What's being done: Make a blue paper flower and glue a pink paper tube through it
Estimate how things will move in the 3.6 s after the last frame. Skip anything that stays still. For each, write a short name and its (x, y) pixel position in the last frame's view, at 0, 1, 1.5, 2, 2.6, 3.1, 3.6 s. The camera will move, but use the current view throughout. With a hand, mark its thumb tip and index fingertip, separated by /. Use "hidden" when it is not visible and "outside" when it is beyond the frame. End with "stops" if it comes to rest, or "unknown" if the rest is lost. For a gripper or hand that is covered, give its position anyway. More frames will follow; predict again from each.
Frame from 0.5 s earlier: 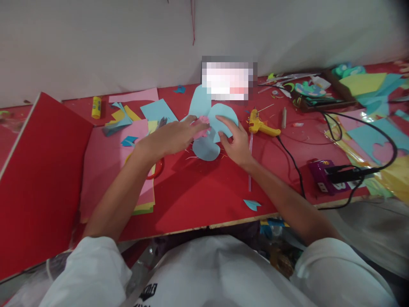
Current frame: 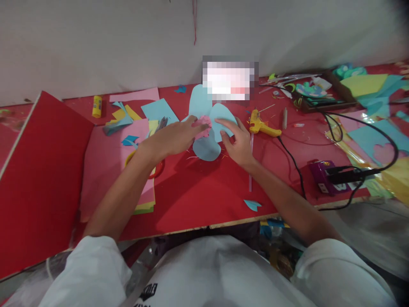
blue paper flower with pink tube stem: (206, 127) (203, 125) (199, 123) (193, 129) (194, 134) stops
left hand: (191, 137)/(209, 126) (184, 145)/(166, 142) (196, 95)/(193, 95) (203, 98)/(194, 94) (204, 113)/(201, 105) (203, 113)/(198, 107) (203, 113)/(197, 106)
right hand: (221, 129)/(212, 121) (220, 127)/(220, 117) (220, 127)/(219, 115) (217, 129)/(215, 122) (214, 136)/(211, 130) (215, 141)/(211, 130) (210, 143)/(206, 137)

